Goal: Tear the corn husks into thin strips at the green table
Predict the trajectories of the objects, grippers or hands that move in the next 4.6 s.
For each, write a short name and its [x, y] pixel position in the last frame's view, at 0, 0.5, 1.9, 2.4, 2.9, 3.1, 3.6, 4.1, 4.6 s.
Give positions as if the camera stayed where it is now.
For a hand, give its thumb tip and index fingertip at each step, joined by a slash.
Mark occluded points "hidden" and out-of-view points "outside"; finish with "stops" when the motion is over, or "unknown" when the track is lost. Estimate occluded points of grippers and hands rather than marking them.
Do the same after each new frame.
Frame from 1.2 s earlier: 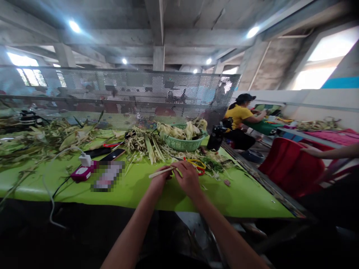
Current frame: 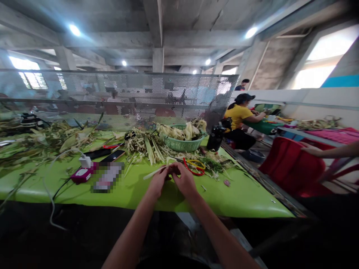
right hand: [174, 173]/[170, 167] [174, 169]/[171, 165] [169, 174]/[167, 173] [172, 169]/[174, 168] [171, 170]/[173, 171] [174, 171]/[174, 160] [169, 173]/[167, 171] [173, 167]/[173, 167] [173, 168]/[175, 170]

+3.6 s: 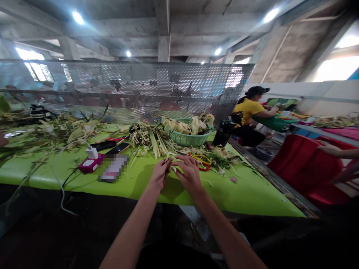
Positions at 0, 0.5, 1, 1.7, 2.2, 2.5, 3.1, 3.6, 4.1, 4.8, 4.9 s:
left hand: [173, 160]/[172, 160] [179, 165]/[179, 164] [177, 164]/[176, 163] [177, 165]/[179, 169] [174, 162]/[176, 166] [172, 161]/[173, 164] [175, 162]/[175, 168] [175, 164]/[172, 164] [175, 165]/[173, 163] [178, 168]/[176, 166] [179, 168]/[176, 166]
right hand: [175, 167]/[172, 165] [179, 162]/[179, 161] [178, 162]/[180, 164] [181, 162]/[180, 162] [180, 163]/[181, 159] [177, 166]/[176, 166] [187, 159]/[184, 159] [176, 165]/[176, 166] [178, 165]/[179, 166] [179, 164]/[178, 162] [179, 164]/[178, 161]

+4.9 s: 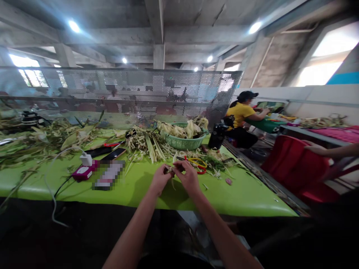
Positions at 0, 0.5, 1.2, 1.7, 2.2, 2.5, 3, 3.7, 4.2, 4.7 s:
pale corn husk strips: [171, 170] [172, 168] [173, 174] [171, 169] [168, 166] [168, 167] [166, 166] [176, 175] [170, 167] [170, 165]
left hand: [175, 172]/[172, 170] [174, 175]/[174, 174] [183, 178]/[181, 171] [171, 165]/[171, 170] [166, 163]/[167, 166] [171, 167]/[170, 167] [166, 163]/[164, 169] [179, 177]/[182, 179] [169, 165]/[169, 171] [166, 163]/[171, 168]

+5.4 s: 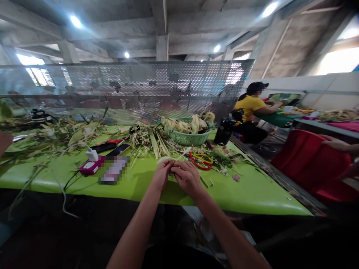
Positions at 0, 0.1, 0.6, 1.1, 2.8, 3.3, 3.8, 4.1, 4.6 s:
left hand: [175, 162]/[175, 162] [174, 161]/[175, 162] [169, 159]/[168, 159] [177, 162]/[178, 164] [180, 170]/[184, 169] [175, 161]/[179, 164] [171, 160]/[171, 164] [170, 159]/[169, 164] [169, 159]/[168, 162]
right hand: [174, 172]/[169, 171] [173, 172]/[168, 171] [172, 177]/[167, 179] [178, 163]/[178, 164] [177, 165]/[176, 166] [181, 161]/[181, 157] [176, 166]/[176, 168] [178, 164]/[179, 164] [173, 168]/[175, 172]

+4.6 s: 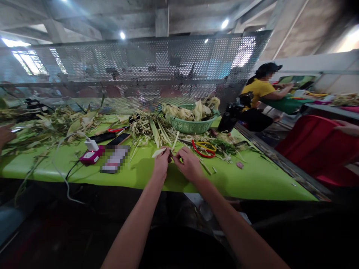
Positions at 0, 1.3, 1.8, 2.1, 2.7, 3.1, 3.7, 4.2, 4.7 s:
pale corn husk strips: [171, 154] [176, 151] [179, 152] [180, 152] [174, 151] [174, 152] [179, 152] [169, 149] [173, 157]
left hand: [171, 148]/[170, 151] [176, 150]/[177, 152] [181, 154]/[179, 156] [182, 154]/[180, 158] [175, 150]/[174, 150] [176, 150]/[175, 151] [180, 153]/[179, 156] [170, 147]/[169, 149] [179, 157]/[176, 159]
right hand: [175, 157]/[177, 161] [180, 152]/[181, 154] [182, 151]/[182, 151] [183, 151]/[184, 153] [181, 152]/[182, 153] [178, 155]/[179, 156] [184, 148]/[185, 152] [176, 160]/[176, 159] [176, 161]/[169, 157]

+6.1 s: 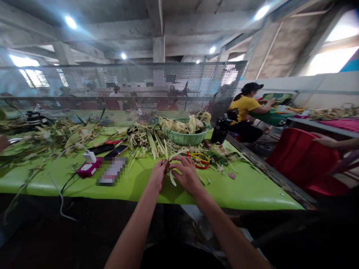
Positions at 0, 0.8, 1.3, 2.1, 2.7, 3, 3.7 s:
pale corn husk strips: [169, 166] [172, 162] [173, 162] [176, 162] [176, 165] [175, 164] [177, 167]
left hand: [170, 161]/[170, 162] [173, 162]/[171, 163] [174, 163]/[172, 166] [176, 163]/[177, 167] [177, 164]/[177, 168] [177, 165]/[175, 170] [178, 169]/[175, 168]
right hand: [173, 170]/[170, 168] [175, 164]/[177, 166] [178, 161]/[178, 161] [176, 163]/[181, 163] [182, 159]/[182, 160] [178, 163]/[179, 164] [182, 167]/[182, 168]

